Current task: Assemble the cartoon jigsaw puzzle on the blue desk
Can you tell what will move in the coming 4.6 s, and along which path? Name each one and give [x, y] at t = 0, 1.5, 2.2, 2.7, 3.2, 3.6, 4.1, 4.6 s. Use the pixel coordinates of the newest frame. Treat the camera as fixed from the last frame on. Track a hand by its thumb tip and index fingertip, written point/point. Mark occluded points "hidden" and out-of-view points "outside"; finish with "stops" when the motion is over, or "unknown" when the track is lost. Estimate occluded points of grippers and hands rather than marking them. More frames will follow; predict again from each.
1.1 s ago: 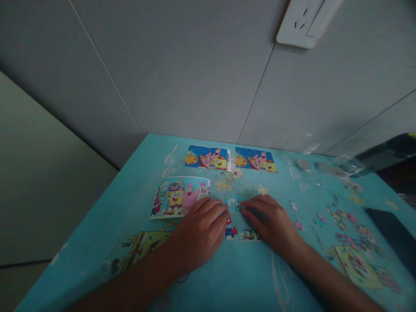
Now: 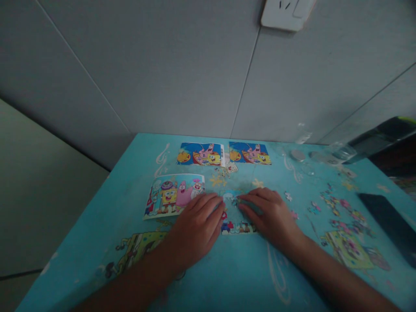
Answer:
pale blue and white jigsaw piece: hidden hidden hidden [312, 244] [306, 238] [241, 199] [235, 195] [229, 201]
right hand: [241, 206]/[238, 200] [238, 202]/[233, 201] [251, 249]/[243, 243] [324, 255]/[313, 243] [311, 241]/[305, 235] [244, 202]/[241, 199] [238, 194]/[238, 193] [233, 200]/[229, 197]

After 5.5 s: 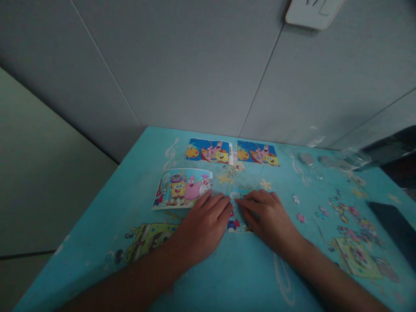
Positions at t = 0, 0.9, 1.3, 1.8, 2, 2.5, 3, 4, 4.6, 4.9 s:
left hand: [227, 217]/[235, 208] [226, 217]/[235, 208] [224, 218]/[233, 208] [223, 222]/[232, 209] [224, 223]/[232, 209] [223, 224]/[230, 209] [222, 224]/[230, 209] [224, 223]/[233, 208] [223, 225]/[231, 210] [218, 224]/[228, 208]
right hand: [243, 209]/[235, 205] [317, 271]/[303, 254] [334, 272]/[317, 253] [354, 265]/[337, 251] [360, 260]/[345, 250] [379, 259]/[370, 252] [373, 246]/[363, 237] [355, 249]/[346, 244] [348, 246]/[332, 236] [366, 235]/[353, 223]

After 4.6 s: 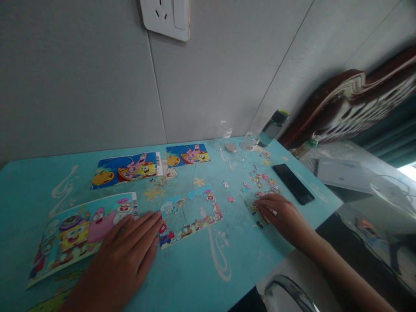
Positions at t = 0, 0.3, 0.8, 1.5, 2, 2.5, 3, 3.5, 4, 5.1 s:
pink and white jigsaw piece: hidden hidden hidden hidden hidden [237, 188] [221, 192] [209, 200] [208, 207] [207, 204]
left hand: [158, 244]/[167, 223] [156, 245]/[165, 222] [151, 249]/[163, 228] [151, 247]/[164, 225] [153, 246]/[163, 224] [156, 242]/[167, 221] stops
right hand: [262, 205]/[254, 202] [272, 191]/[267, 185] [264, 185]/[255, 179] [265, 191]/[259, 188] [258, 199]/[251, 196] [239, 188]/[238, 189] [224, 192]/[220, 191] [212, 198]/[211, 201] [211, 205]/[210, 209] [212, 202]/[210, 205]

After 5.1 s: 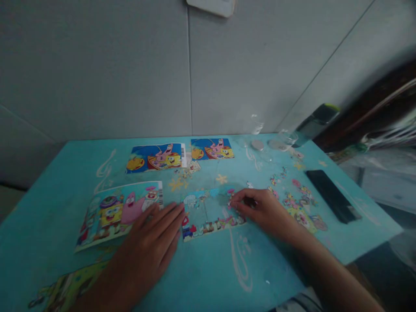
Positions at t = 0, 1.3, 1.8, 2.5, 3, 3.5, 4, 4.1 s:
left hand: [178, 234]/[190, 214] [177, 232]/[192, 217] [174, 231]/[192, 218] [171, 236]/[188, 218] stops
right hand: [236, 203]/[234, 206] [239, 201]/[233, 194] [239, 199]/[234, 193] [234, 214]/[227, 214] [233, 218]/[227, 214] [245, 303]/[237, 291] [308, 260]/[295, 247] [314, 251]/[303, 239]

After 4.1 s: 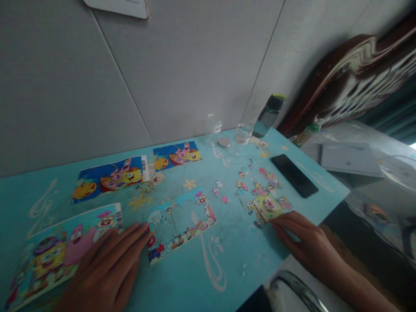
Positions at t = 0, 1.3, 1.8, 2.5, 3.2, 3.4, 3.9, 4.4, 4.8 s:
yellow jigsaw piece: hidden [261, 184] [255, 183] [224, 202] [166, 238] [169, 238] stops
right hand: [281, 231]/[271, 223] [277, 200]/[264, 190] [260, 186]/[258, 184] unknown

